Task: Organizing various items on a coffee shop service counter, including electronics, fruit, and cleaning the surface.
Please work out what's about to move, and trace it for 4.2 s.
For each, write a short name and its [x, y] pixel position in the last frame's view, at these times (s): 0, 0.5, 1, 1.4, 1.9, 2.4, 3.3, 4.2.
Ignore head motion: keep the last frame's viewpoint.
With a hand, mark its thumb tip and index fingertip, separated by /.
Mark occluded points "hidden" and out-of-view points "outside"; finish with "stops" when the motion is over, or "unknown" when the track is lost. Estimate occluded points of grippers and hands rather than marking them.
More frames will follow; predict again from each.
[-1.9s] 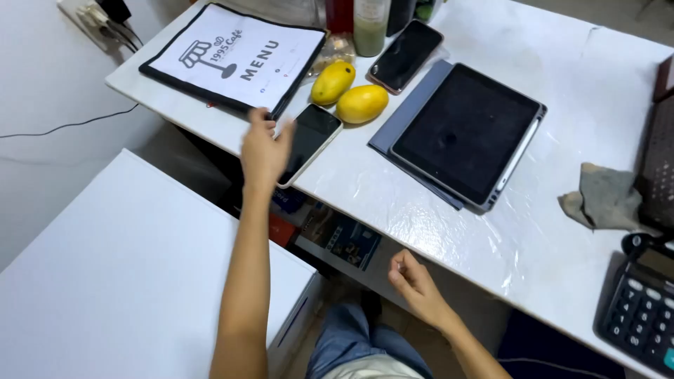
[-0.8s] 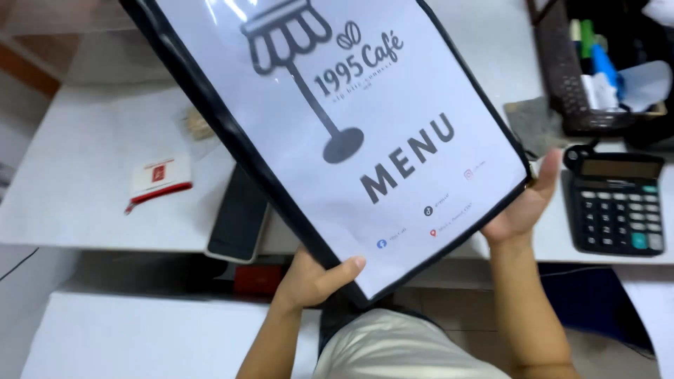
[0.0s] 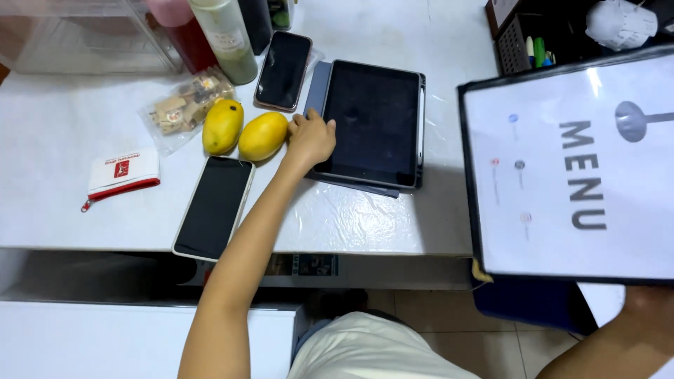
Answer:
black-edged cafe menu: [600, 168] [590, 158] [596, 150] [573, 97] [450, 74] [423, 82] [424, 79] [445, 56]
tablet in blue-gray case: [369, 124] [366, 124] [381, 140] [377, 192] [356, 207] [358, 204] [357, 204] [349, 199]
left hand: [336, 122]/[309, 107] [336, 109]/[297, 107] [350, 135]/[347, 133] [334, 186]/[332, 176] [312, 201]/[312, 187] [314, 199]/[312, 182] [313, 199]/[311, 182] [307, 187]/[297, 174]
right hand: outside/[665, 205] [614, 213]/[638, 191] [608, 201]/[635, 177] [574, 139]/[580, 115] [422, 65]/[415, 65] [409, 118]/[410, 88] [424, 173]/[437, 130] [420, 164]/[438, 162]

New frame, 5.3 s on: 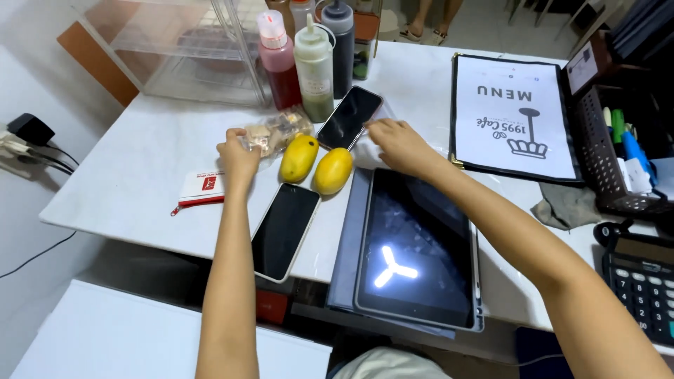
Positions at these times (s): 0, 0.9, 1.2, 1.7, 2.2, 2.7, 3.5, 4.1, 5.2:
red smartphone: [349, 119] [372, 114] [383, 104] [428, 115] [385, 191] [402, 205] [616, 273] [575, 271] [584, 271]
smartphone in white case: [284, 232] [284, 232] [284, 232] [284, 232] [292, 219] [304, 233] [549, 271] [521, 259] [528, 262]
gray cleaning rag: [566, 206] [566, 206] [566, 206] [566, 206] [566, 206] [566, 206] [566, 206] [566, 206] outside
left hand: [258, 149]/[242, 132] [330, 133]/[332, 123] [301, 157]/[300, 145] [313, 190]/[313, 173] [320, 245]/[272, 194] [325, 245]/[270, 203] [586, 290]/[534, 212] [552, 278]/[513, 215] [581, 233]/[579, 204]
right hand: [382, 151]/[372, 137] [361, 150]/[329, 127] [375, 119]/[384, 76] [457, 72]/[389, 80] [396, 141]/[333, 168] [408, 155]/[352, 183] [622, 232]/[626, 244] [553, 241]/[612, 244] outside

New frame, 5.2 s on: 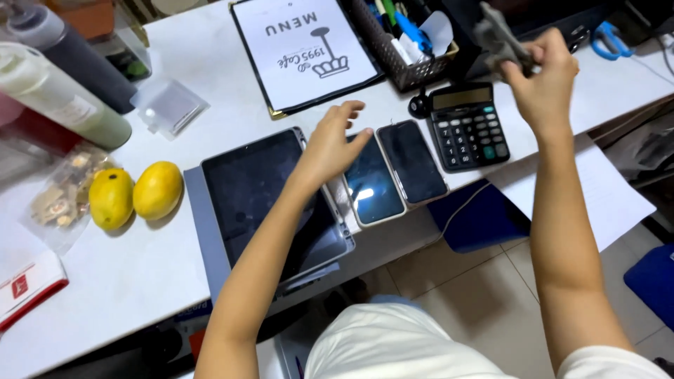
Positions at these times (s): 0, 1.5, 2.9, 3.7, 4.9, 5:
clear zip bag of brown pieces: [63, 195] [63, 195] [57, 164] [41, 170] [115, 197] [114, 194]
yellow mango with dark spot: [111, 198] [83, 183] [60, 206] stops
plain yellow mango: [158, 189] [133, 182] [65, 215] stops
left hand: [371, 131]/[361, 107] [165, 191]/[143, 161] [58, 184]/[12, 184] [17, 181]/outside [39, 165]/outside [50, 169]/outside
right hand: [504, 66]/[526, 63] [217, 128]/[211, 123] [178, 100]/[206, 90] [185, 118]/[215, 106] [129, 127]/[133, 125] [134, 138]/[140, 141]

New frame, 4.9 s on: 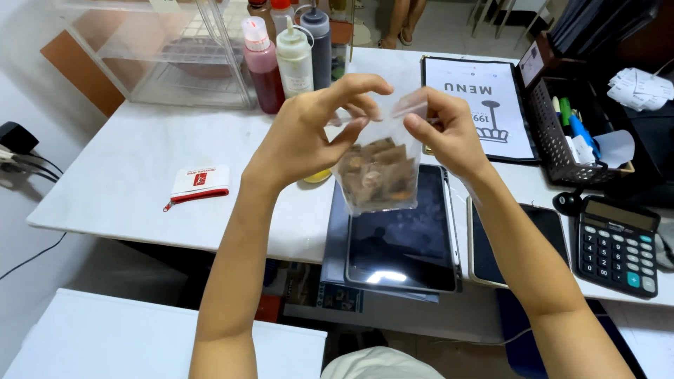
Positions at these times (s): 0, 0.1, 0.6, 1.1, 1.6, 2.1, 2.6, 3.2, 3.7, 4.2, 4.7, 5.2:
clear zip bag of brown pieces: [377, 163] [379, 162] [394, 173] [397, 169] [395, 174] [405, 181] [410, 184] [410, 189] [404, 188] [406, 188] [416, 194] [405, 194]
left hand: [363, 122]/[384, 84] [365, 127]/[389, 88] [398, 134]/[393, 122] [406, 138]/[398, 136] [404, 139]/[398, 133] [408, 149]/[403, 145] [418, 152]/[410, 141] [421, 157]/[416, 146] [410, 159]/[403, 153] [398, 158]/[391, 153] [407, 165]/[398, 152] [408, 166]/[403, 158]
right hand: [406, 120]/[399, 119] [406, 129]/[398, 132] [402, 123]/[400, 129] [409, 137]/[409, 142] [411, 139]/[414, 139] [412, 149]/[421, 147] [423, 151]/[434, 150] [426, 158]/[432, 151] [424, 161]/[430, 159] [421, 163]/[425, 159] [426, 165]/[436, 164] [416, 172]/[423, 170]

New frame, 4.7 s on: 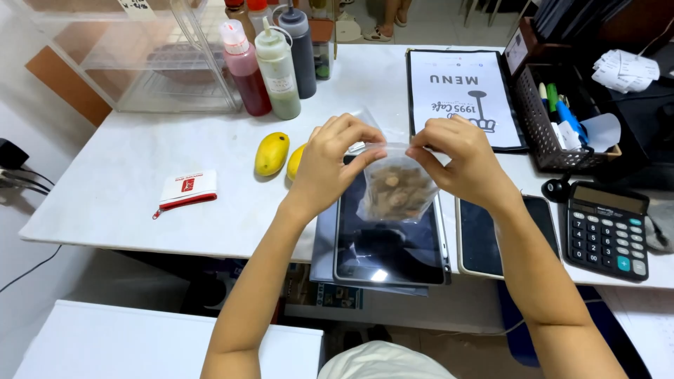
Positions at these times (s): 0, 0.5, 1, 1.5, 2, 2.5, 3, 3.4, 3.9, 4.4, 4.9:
clear zip bag of brown pieces: [397, 185] [386, 186] [377, 183] [375, 189] [392, 197] [394, 201] [389, 186] [390, 205] [395, 213] [401, 221] [401, 219]
left hand: [386, 156]/[377, 144] [388, 157]/[383, 150] [376, 156]/[371, 153] [382, 164]/[378, 158] [368, 168]/[361, 162] [390, 185]/[380, 161] [391, 215]/[379, 184] [388, 229]/[374, 202] [404, 240]/[384, 196] [414, 247]/[398, 205] [413, 249]/[402, 208]
right hand: [407, 156]/[417, 154] [397, 163]/[404, 161] [388, 167]/[395, 158] [386, 165]/[388, 161] [397, 167]/[399, 163] [412, 170]/[419, 165] [463, 163]/[462, 130] [438, 175]/[416, 169] [437, 194]/[422, 186] [443, 193]/[430, 187] [441, 190]/[427, 188]

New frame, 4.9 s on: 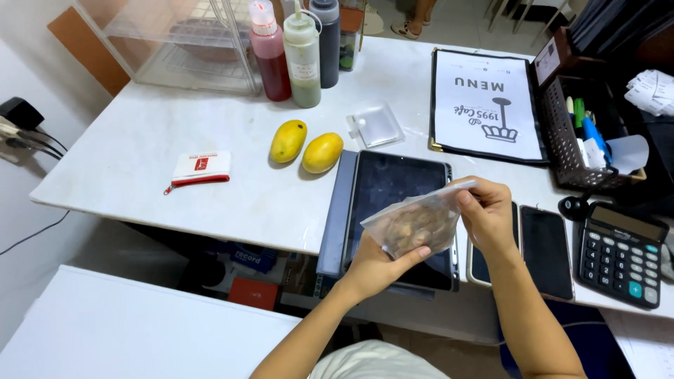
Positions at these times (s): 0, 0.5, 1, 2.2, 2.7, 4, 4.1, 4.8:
clear zip bag of brown pieces: [416, 223] [394, 141] [292, 48] [312, 81] [318, 76] [314, 58] [314, 55] [327, 59]
small clear plastic packet: [375, 125] [375, 125] [375, 125] [365, 117] [364, 119] [340, 64] [338, 64] [352, 60]
left hand: [427, 254]/[418, 212] [405, 174]/[386, 131] [301, 66]/[282, 44] [323, 102]/[297, 89] [333, 93]/[311, 94] [340, 78]/[331, 68] [338, 77]/[328, 64] [355, 69]/[338, 60]
right hand: [461, 198]/[446, 194] [479, 161]/[457, 154] [421, 142]/[416, 138] [370, 147]/[385, 118] [366, 146]/[384, 121] [376, 72]/[375, 69] [373, 75]/[371, 66] [354, 54]/[354, 47]

